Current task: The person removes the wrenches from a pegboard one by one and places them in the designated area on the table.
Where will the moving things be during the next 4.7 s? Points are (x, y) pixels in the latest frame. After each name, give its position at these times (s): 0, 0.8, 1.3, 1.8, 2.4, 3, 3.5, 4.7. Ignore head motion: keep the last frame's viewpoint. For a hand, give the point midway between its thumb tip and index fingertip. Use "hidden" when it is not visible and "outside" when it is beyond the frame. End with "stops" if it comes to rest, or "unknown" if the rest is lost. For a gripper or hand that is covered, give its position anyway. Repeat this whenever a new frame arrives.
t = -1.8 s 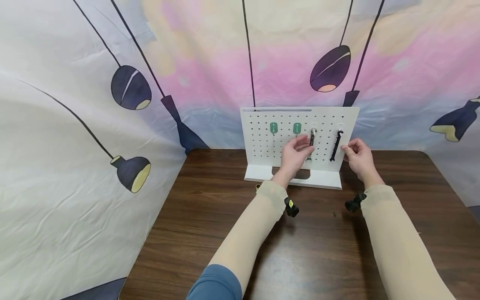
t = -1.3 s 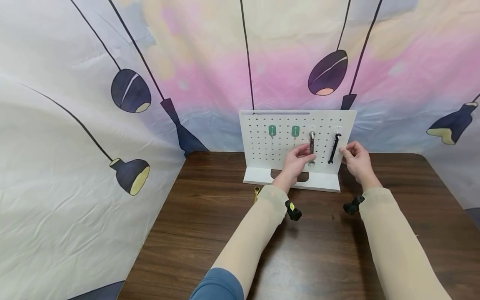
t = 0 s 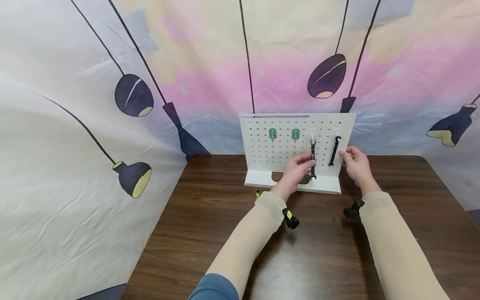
silver wrench: (313, 159) (311, 163) (310, 163) (311, 163) (311, 163) (312, 163) (312, 163) (301, 198)
left hand: (311, 159) (307, 170) (306, 171) (307, 169) (308, 170) (308, 168) (309, 169) (298, 201)

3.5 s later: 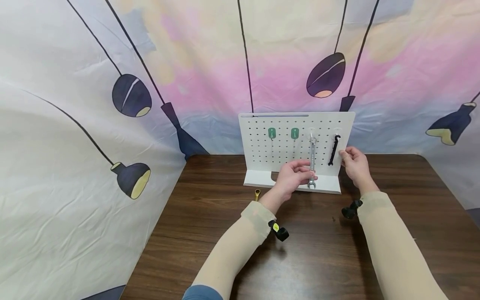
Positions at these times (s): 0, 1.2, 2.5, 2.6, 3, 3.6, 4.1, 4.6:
silver wrench: (312, 163) (300, 198) (288, 211) (288, 212) (287, 213) stops
left hand: (308, 169) (298, 201) (283, 215) (283, 215) (281, 216) stops

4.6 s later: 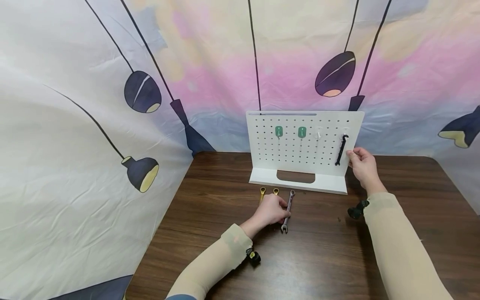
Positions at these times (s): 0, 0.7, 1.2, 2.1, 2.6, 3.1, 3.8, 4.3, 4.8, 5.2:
purple wrench: (341, 150) (341, 150) (341, 150) (341, 150) (341, 150) (341, 150) (341, 150) (343, 154) (345, 158) (345, 161)
left hand: (283, 213) (283, 214) (285, 210) (313, 174) (322, 154) (332, 149) (338, 149) (339, 149) (343, 158) (343, 163)

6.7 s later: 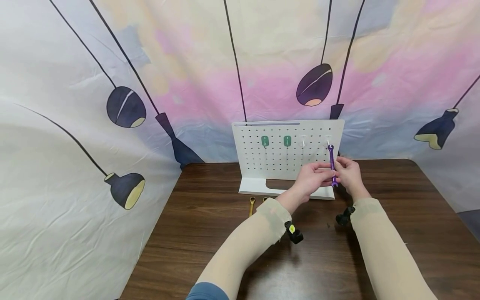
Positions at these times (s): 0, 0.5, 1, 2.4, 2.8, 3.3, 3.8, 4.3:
purple wrench: (333, 166) (333, 165) (330, 169) (303, 216) (298, 216) (298, 218) (297, 222) (297, 222)
left hand: (330, 169) (331, 168) (328, 173) (299, 221) (294, 221) (295, 224) (294, 226) (293, 227)

